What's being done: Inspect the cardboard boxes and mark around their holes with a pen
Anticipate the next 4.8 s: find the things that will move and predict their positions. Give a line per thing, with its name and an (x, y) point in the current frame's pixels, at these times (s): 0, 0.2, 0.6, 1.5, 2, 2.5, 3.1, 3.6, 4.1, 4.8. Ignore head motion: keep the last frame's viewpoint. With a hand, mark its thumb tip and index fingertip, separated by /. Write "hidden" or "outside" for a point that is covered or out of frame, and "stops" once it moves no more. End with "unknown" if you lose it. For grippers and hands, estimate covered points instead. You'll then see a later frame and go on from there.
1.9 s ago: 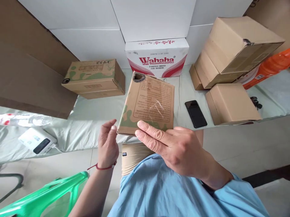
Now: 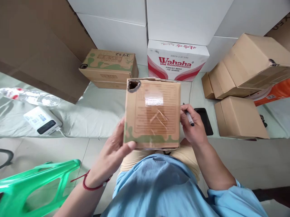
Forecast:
green-printed coconut cardboard box: (153, 113) (174, 94) (172, 88) (177, 84) (178, 83) stops
pen: (188, 117) (205, 108) (197, 100) (190, 111) (189, 109) (189, 107) (183, 106) (188, 104) (188, 104) (182, 106)
left hand: (136, 140)/(135, 116) (156, 125)/(148, 100) (164, 103)/(157, 95) (172, 103)/(161, 99) (173, 104)/(161, 100) (171, 102)/(161, 99) (170, 102)/(159, 100) stops
right hand: (180, 110)/(178, 115) (197, 100)/(193, 100) (194, 93)/(194, 97) (179, 106)/(179, 106) (177, 103)/(178, 104) (178, 100)/(178, 101) (173, 100)/(172, 101) (177, 98)/(177, 98) (177, 99)/(178, 98) (172, 100)/(171, 99)

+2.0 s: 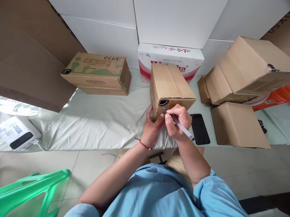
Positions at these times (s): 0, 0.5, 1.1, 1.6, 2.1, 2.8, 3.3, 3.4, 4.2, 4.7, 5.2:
pen: (179, 124) (179, 121) (172, 120) (178, 118) (177, 119) (170, 121) (172, 118) (172, 118) (179, 130) (176, 126) (176, 126)
left hand: (165, 113)/(154, 106) (163, 110)/(153, 106) (162, 110)/(152, 107) (159, 109)/(152, 107) (159, 110)/(152, 108) (160, 109)/(152, 108) (159, 109)/(152, 108) (159, 110)/(153, 108) (157, 110)/(158, 114) (156, 117)/(156, 117) (162, 114)/(152, 105)
right hand: (168, 114)/(167, 115) (168, 111)/(168, 111) (163, 110)/(161, 111) (168, 107)/(167, 108) (168, 109)/(168, 109) (161, 110)/(161, 110) (164, 108)/(165, 106) (164, 107)/(164, 106) (183, 129)/(180, 119) (192, 134)/(206, 128) (194, 135)/(206, 130)

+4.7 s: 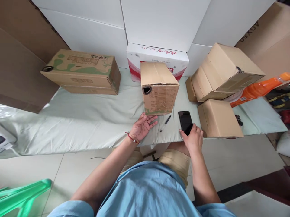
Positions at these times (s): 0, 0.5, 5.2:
green-printed coconut cardboard box: (159, 89) (163, 89) (72, 96)
left hand: (147, 115)/(147, 115) (152, 111)/(142, 103) (131, 131)/(130, 135)
right hand: (181, 130)/(194, 124) (183, 131)/(194, 125) (246, 131)/(242, 132)

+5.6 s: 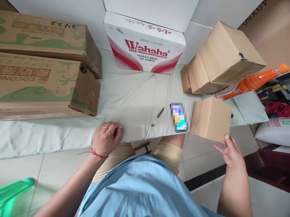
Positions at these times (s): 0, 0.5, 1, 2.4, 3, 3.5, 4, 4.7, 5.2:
small plain cardboard box: (211, 119) (214, 120) (174, 122) (130, 112) (129, 120) (114, 121) (138, 126) (147, 119) (130, 134)
left hand: (121, 126)/(119, 130) (118, 125)/(117, 120) (114, 122)/(108, 117) unknown
right hand: (225, 135)/(224, 136) (230, 136)/(220, 129) (204, 134)/(192, 132) (150, 141)/(147, 134) (177, 135)/(175, 123) (157, 152)/(158, 135) (167, 134)/(165, 125) (169, 136)/(170, 127) (164, 149)/(166, 130)

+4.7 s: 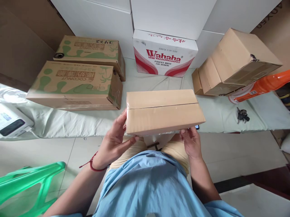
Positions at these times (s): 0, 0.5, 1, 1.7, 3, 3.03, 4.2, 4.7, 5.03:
small plain cardboard box: (163, 112) (149, 123) (150, 118) (158, 116) (150, 111) (151, 113) (150, 101) (153, 102) (153, 102)
pen: hidden hidden hidden hidden hidden hidden (217, 110) (188, 112) (184, 109)
left hand: (138, 139)/(129, 111) (111, 124)/(115, 121) (125, 137)/(112, 126) (132, 138)/(132, 129) (147, 130)/(153, 121) (145, 128)/(149, 117) (146, 115)/(155, 102) (147, 118)/(161, 105) (147, 118)/(161, 106)
right hand: (182, 129)/(182, 123) (177, 138)/(179, 122) (196, 131)/(182, 119) (183, 127)/(185, 122) (173, 117)/(170, 117) (173, 117)/(171, 115) (208, 102)/(211, 105) (178, 103)/(178, 100) (172, 98)/(172, 98)

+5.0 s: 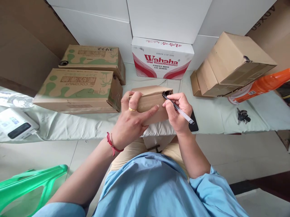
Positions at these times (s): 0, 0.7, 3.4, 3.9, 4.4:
small plain cardboard box: (150, 104) (150, 104) (146, 97) stops
pen: (179, 110) (182, 110) (165, 112) stops
black smartphone: (193, 122) (193, 122) (193, 122) (188, 117) (187, 115)
left hand: (145, 120)/(158, 108) (143, 120)/(157, 107) (141, 115)/(154, 100) stops

